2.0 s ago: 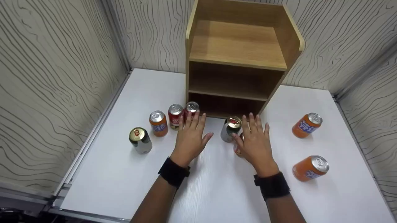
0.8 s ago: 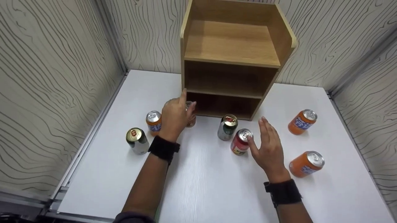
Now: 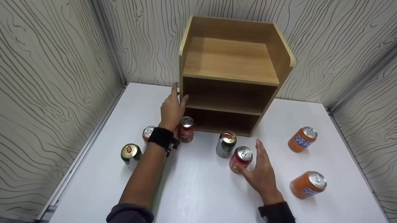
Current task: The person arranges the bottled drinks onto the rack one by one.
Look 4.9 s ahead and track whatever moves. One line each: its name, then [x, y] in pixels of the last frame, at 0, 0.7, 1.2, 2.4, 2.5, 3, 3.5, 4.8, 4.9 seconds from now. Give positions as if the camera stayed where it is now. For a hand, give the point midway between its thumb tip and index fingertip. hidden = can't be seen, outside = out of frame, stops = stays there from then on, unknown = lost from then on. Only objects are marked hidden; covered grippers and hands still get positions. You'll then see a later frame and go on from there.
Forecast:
red Coca-Cola can: [241, 160] [241, 160] [241, 159] [249, 144] [252, 140] [254, 131] [253, 127] [253, 108] [252, 106]
right hand: [251, 159] [248, 161] [248, 162] [254, 144] [257, 140] [259, 130] [258, 124] [259, 103] [259, 102]

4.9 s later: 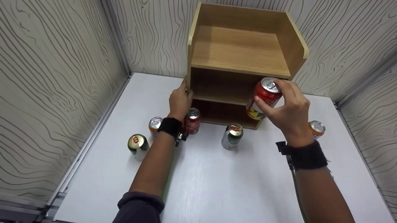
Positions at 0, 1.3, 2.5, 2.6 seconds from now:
red Coca-Cola can: [263, 98] [255, 75] [230, 51] [228, 49]
right hand: [269, 94] [259, 69] [235, 43] [233, 42]

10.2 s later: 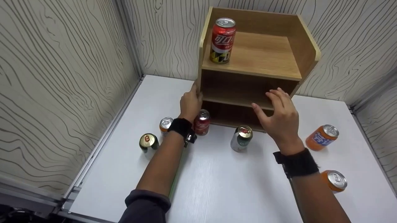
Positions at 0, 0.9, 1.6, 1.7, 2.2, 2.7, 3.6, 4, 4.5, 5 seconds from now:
green and white can with gold top: [241, 138] [241, 138] [241, 138] [241, 138] [241, 138] [243, 138] [243, 139] [243, 138] [245, 131] [246, 126]
right hand: [265, 105] [262, 121] [254, 137] [253, 138] [250, 140] [247, 142] [247, 144] [246, 142] [247, 135] [248, 128]

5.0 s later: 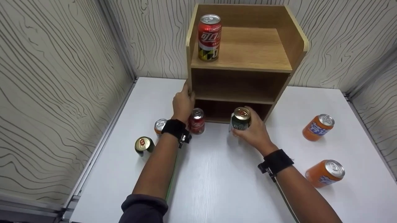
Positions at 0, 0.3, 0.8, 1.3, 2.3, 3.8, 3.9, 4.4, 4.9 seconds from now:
green and white can with gold top: [240, 122] [239, 119] [235, 112] [233, 104] [218, 92] [207, 84] stops
right hand: [243, 124] [243, 121] [239, 115] [237, 105] [223, 93] [212, 87] [211, 87] stops

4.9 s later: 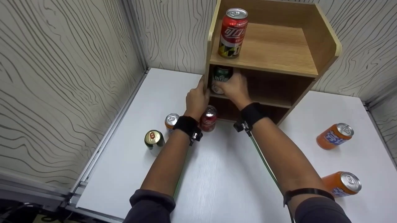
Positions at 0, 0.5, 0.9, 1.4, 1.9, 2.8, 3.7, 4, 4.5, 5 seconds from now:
right hand: [224, 86] [226, 82] [228, 82] [233, 85] [238, 86] [257, 94] [287, 108] [297, 113] [316, 115] [330, 122]

